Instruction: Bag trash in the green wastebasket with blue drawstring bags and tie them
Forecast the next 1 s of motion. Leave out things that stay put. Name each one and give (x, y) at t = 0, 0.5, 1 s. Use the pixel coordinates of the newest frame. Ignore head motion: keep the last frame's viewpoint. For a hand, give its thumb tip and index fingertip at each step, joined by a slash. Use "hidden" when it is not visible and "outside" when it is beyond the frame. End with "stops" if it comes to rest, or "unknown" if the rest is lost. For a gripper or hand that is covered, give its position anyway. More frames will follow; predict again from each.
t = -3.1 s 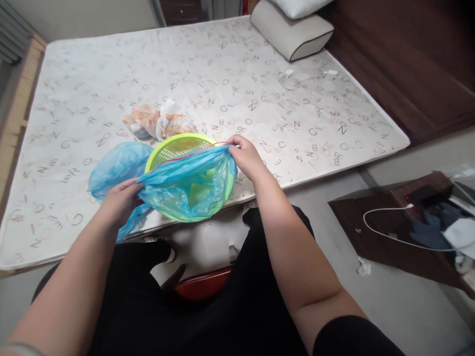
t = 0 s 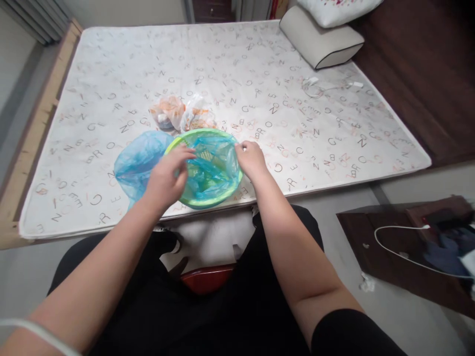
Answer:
left hand: (187, 166)/(197, 152) (211, 182)/(208, 178) (218, 177)/(211, 181)
right hand: (236, 143)/(238, 153) (236, 143)/(236, 152) (246, 135)/(243, 143)

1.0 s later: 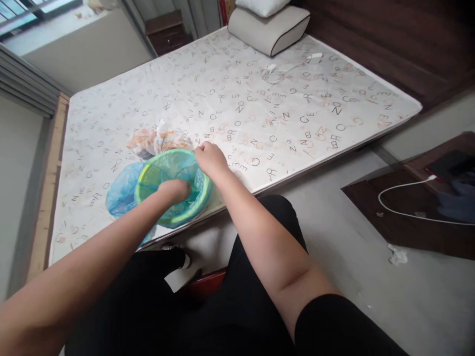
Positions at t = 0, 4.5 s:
blue trash bag with red drawstring: (175, 182) (147, 218)
green plastic wastebasket: (174, 187) (147, 217)
left hand: (194, 190)/(190, 195) (127, 215)/(138, 214)
right hand: (197, 147)/(199, 155) (174, 163)/(174, 158)

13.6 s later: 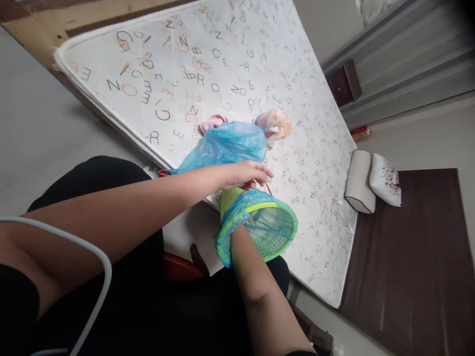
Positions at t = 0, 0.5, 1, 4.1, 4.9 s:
blue trash bag with red drawstring: (256, 225) (257, 234) (252, 207) (297, 196) (294, 193)
green plastic wastebasket: hidden (257, 233) (254, 204) stops
left hand: (269, 182)/(275, 179) (285, 228)/(294, 218) (255, 197)/(257, 196) unknown

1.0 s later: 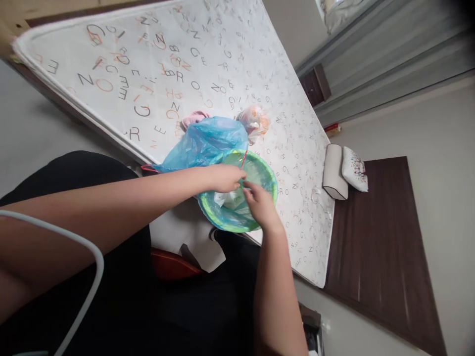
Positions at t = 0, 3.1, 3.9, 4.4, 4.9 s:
blue trash bag with red drawstring: (236, 196) (272, 178) (271, 177) (241, 178) (292, 184)
green plastic wastebasket: (238, 193) (238, 193) (238, 193) (247, 187) (250, 172)

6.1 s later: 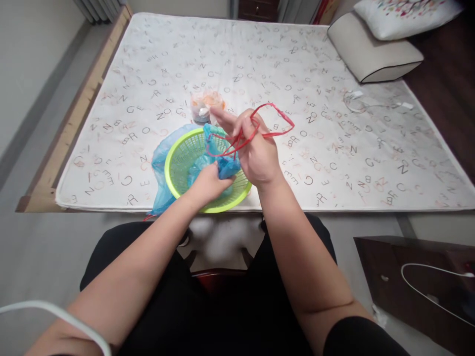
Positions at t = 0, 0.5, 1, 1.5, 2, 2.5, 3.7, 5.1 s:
blue trash bag with red drawstring: (214, 164) (206, 175) (210, 170) (211, 170) (206, 172) (207, 171) (203, 173) (207, 170)
left hand: (238, 178)/(233, 165) (243, 186)/(234, 156) (220, 184)/(220, 186) (242, 178)/(240, 175) (217, 179)/(221, 178) (230, 181)/(226, 151) (236, 165)/(239, 150) (244, 193)/(244, 199)
right hand: (238, 118)/(228, 133) (234, 112)/(233, 139) (339, 75)/(313, 109) (344, 55)/(281, 107) (315, 97)/(304, 112) (242, 129)/(251, 138) (271, 104)/(264, 123) (238, 116)/(238, 138)

